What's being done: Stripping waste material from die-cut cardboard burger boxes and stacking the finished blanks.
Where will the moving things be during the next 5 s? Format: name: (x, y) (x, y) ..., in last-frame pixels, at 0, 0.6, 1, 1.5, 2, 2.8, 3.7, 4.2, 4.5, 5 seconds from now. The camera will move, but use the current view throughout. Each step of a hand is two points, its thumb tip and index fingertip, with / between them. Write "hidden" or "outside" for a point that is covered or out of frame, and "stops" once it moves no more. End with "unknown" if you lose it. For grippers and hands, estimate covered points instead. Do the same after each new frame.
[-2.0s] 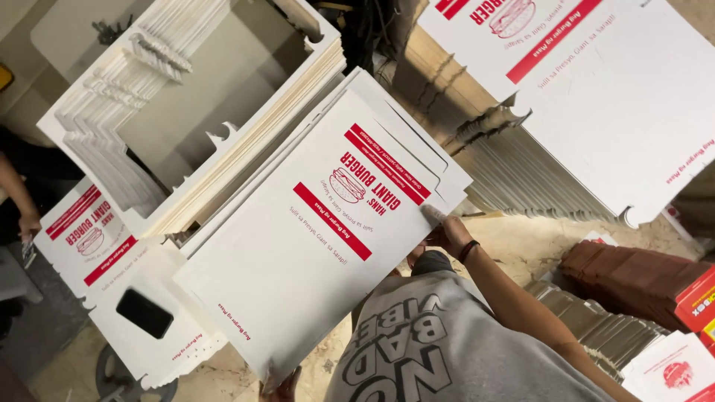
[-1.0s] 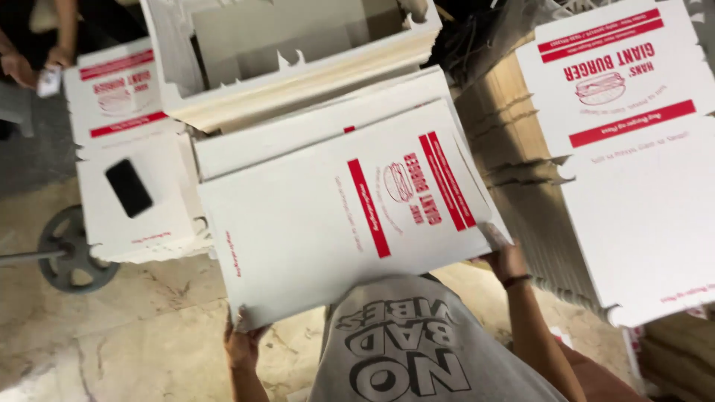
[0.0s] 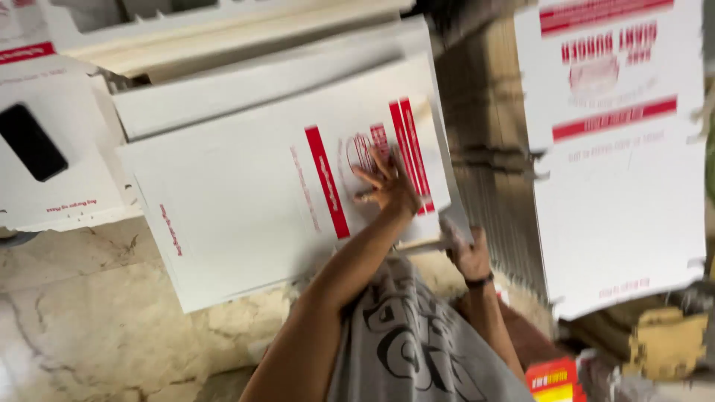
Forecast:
bundle of white printed burger box blanks: (290, 190) (334, 187) (342, 165) (297, 203) (291, 205) (300, 191) (308, 183) (322, 182) stops
white cardboard waste frame: hidden hidden hidden hidden hidden (269, 108) (353, 270) (355, 265) (356, 262) (350, 264)
left hand: (404, 189)/(398, 150) (365, 123)/(346, 96) (431, 99)/(418, 56) (394, 105)/(404, 85) (398, 111)/(402, 95) (361, 184)/(379, 141) (319, 256)/(356, 241) (329, 258)/(359, 256) (332, 259)/(361, 258) (319, 247)/(361, 237)
right hand: (458, 227)/(459, 250) (422, 147)/(434, 141) unknown

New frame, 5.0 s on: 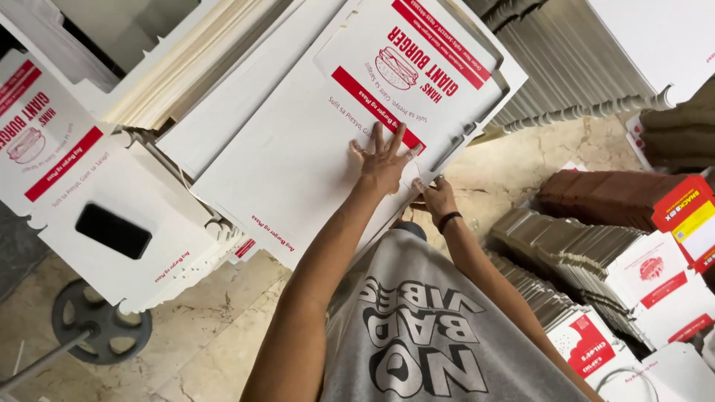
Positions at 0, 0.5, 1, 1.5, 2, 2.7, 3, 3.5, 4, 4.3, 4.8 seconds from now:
bundle of white printed burger box blanks: (352, 123) (357, 129) (359, 127) (361, 127) (359, 133) (357, 156) (353, 159) (359, 153) (360, 137) (359, 140) (368, 173)
white cardboard waste frame: (422, 184) (422, 185) (421, 185) (427, 170) (425, 191) (416, 197) (412, 190) (414, 195) (422, 193) (424, 187) (440, 230)
left hand: (387, 179)/(420, 149) (405, 177)/(418, 135) (393, 192)/(414, 146) (388, 193)/(404, 147) (359, 215)/(375, 182) (306, 269)/(333, 222) (304, 261)/(334, 222) (304, 246)/(336, 221) (322, 193)/(318, 154) (329, 77)/(293, 50) (322, 102)/(313, 111)
right hand: (418, 178)/(424, 177) (418, 182)/(419, 195) (413, 182)/(421, 203) (408, 188)/(417, 189) (424, 191)/(427, 193) (325, 287)/(326, 284) (321, 286)/(323, 299) (321, 275)/(318, 284) (333, 284)/(336, 288) (369, 221)/(372, 217) (380, 254)/(383, 247)

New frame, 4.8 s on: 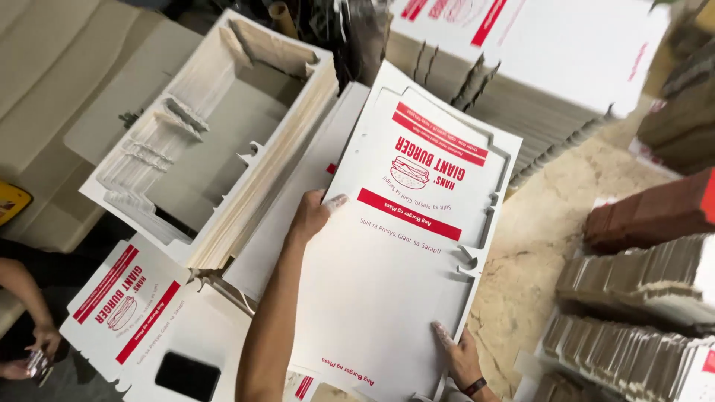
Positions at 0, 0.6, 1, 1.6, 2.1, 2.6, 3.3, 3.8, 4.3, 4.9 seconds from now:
bundle of white printed burger box blanks: (397, 246) (301, 198) (374, 239) (366, 233) (364, 235) (361, 243) (363, 229) (363, 227) (371, 215) (370, 213)
white cardboard waste frame: (478, 274) (351, 101) (313, 198) (305, 206) (301, 210) (306, 216) (305, 200) (307, 201) (311, 194) (311, 188)
left hand: (343, 197)/(338, 207) (221, 315)/(230, 326) (411, 354)/(367, 353) (422, 251)/(426, 251) (435, 160)/(402, 134) (428, 167)/(401, 139) (454, 176)/(435, 146) (464, 180)/(438, 150) (456, 172)/(434, 150) (446, 182)/(434, 146)
right hand: (437, 325)/(437, 319) (432, 143)/(447, 128) (355, 160)/(341, 156) (464, 153)/(465, 158) (422, 130)/(422, 133) (409, 131)/(422, 128) (451, 143)/(470, 140) (470, 167)/(472, 183) (472, 150)/(480, 171) (474, 159)/(479, 172)

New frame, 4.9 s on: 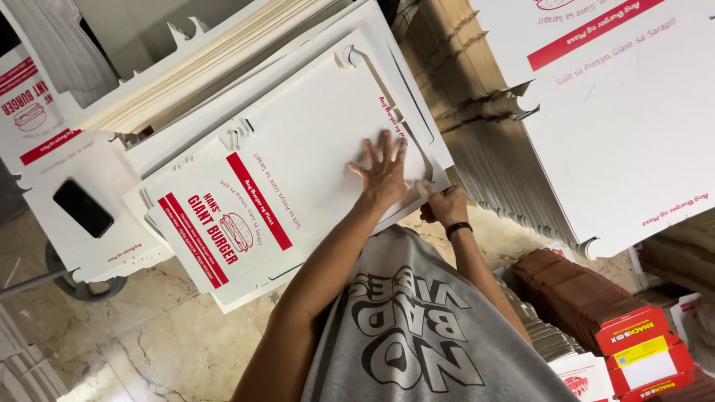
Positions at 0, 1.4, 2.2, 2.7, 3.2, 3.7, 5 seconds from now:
bundle of white printed burger box blanks: (290, 179) (278, 174) (279, 195) (271, 205) (270, 198) (266, 201) (272, 200)
white cardboard waste frame: (232, 121) (234, 119) (240, 126) (234, 141) (237, 134) (244, 136) (249, 129)
left hand: (390, 190)/(408, 143) (391, 183)/(398, 152) (317, 245)/(323, 199) (308, 241)/(327, 203) (297, 244)/(333, 232) (291, 248)/(323, 237) (224, 309)/(227, 299)
right hand: (428, 191)/(422, 207) (438, 193)/(438, 200) (331, 249)/(329, 260) (319, 252)/(324, 267) (324, 251)/(327, 269) (327, 257)/(331, 251) (337, 264)/(336, 258)

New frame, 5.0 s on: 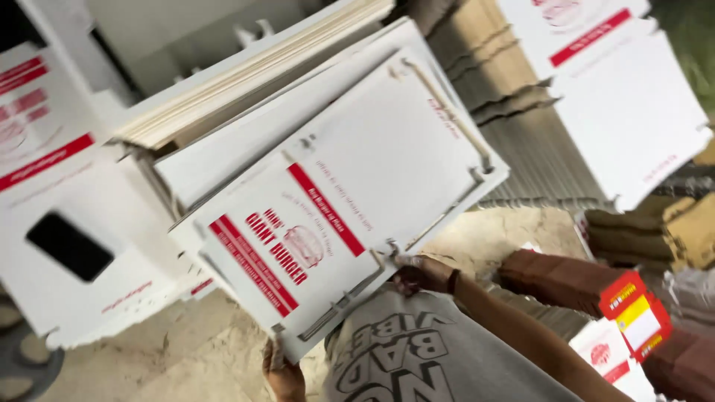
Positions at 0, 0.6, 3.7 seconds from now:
bundle of white printed burger box blanks: (346, 195) (370, 187) (390, 187)
white cardboard waste frame: (296, 136) (288, 134) (333, 112)
left hand: (278, 339)/(277, 328) (261, 333)/(254, 325) (79, 190)/(10, 204)
right hand: (404, 259)/(392, 258) (490, 161)/(489, 150) outside

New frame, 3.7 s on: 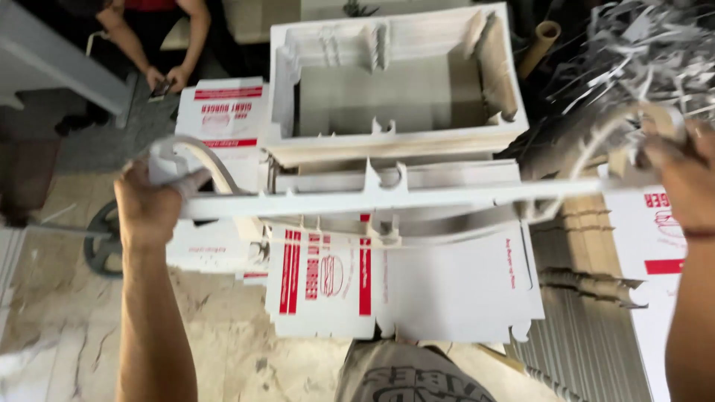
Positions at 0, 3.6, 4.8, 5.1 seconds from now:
bundle of white printed burger box blanks: (397, 279) (390, 274) (376, 259) (481, 287)
white cardboard waste frame: (391, 201) (390, 132) stops
left hand: (209, 171)/(178, 161) (294, 260)/(289, 251) (256, 225)/(259, 204) (379, 189)/(372, 177)
right hand: (644, 152)/(652, 157) (502, 259)/(523, 244) (533, 350)/(537, 330) outside/(629, 400)

